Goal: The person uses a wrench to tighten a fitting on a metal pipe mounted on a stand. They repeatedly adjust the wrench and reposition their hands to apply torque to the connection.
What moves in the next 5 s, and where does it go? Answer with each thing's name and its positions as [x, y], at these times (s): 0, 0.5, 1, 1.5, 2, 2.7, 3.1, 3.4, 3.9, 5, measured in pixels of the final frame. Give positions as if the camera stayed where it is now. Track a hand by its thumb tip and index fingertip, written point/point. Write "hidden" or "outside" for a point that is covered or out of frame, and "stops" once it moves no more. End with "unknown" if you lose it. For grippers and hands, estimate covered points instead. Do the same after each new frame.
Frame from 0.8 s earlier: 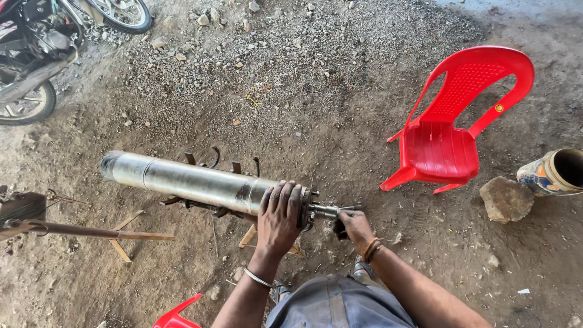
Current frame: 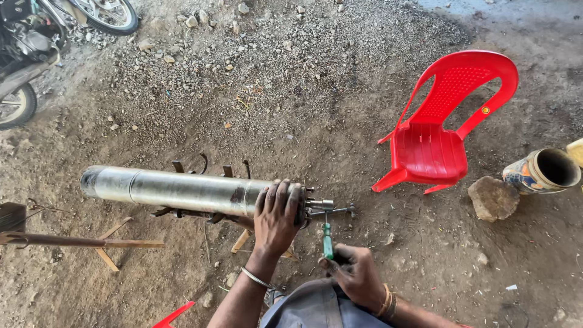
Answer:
green-handled screwdriver: [327, 241] [330, 178] [331, 216] [324, 243] [329, 183] [328, 217] [325, 245] [334, 206] [327, 191] [329, 224]
right hand: [321, 261]/[327, 261] [329, 154]/[326, 157] [329, 196]/[323, 202] [319, 264]/[323, 272] [328, 159]/[329, 156] [334, 213]/[323, 224] [322, 267]/[327, 270] [330, 206]/[335, 195] [327, 174]/[321, 181] [327, 232]/[336, 233]

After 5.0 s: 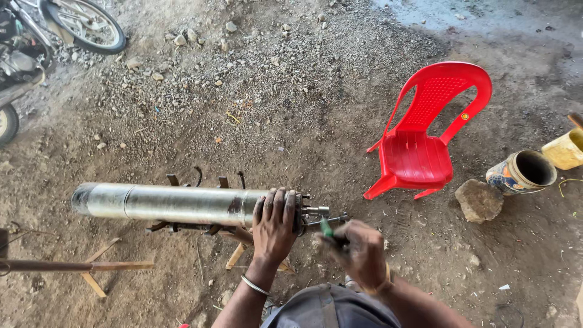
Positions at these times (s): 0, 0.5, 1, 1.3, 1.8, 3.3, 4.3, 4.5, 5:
green-handled screwdriver: [326, 229] [324, 192] [326, 246] [323, 244] [327, 182] [321, 252] [307, 226] [307, 200] [307, 183]
left hand: [297, 214]/[291, 191] [296, 214]/[291, 191] [299, 214]/[291, 190] [300, 217]/[291, 191] [299, 212]/[292, 192] [298, 216]/[291, 192] [300, 219]/[289, 193] [295, 219]/[288, 193] [297, 238]/[280, 192]
right hand: [324, 237]/[333, 238] [319, 173]/[318, 178] [326, 261]/[323, 266] [320, 263]/[327, 261] [327, 159]/[325, 161] [340, 208]/[341, 199] [319, 213]/[318, 209] [315, 210]/[317, 213] [314, 202]/[316, 221]

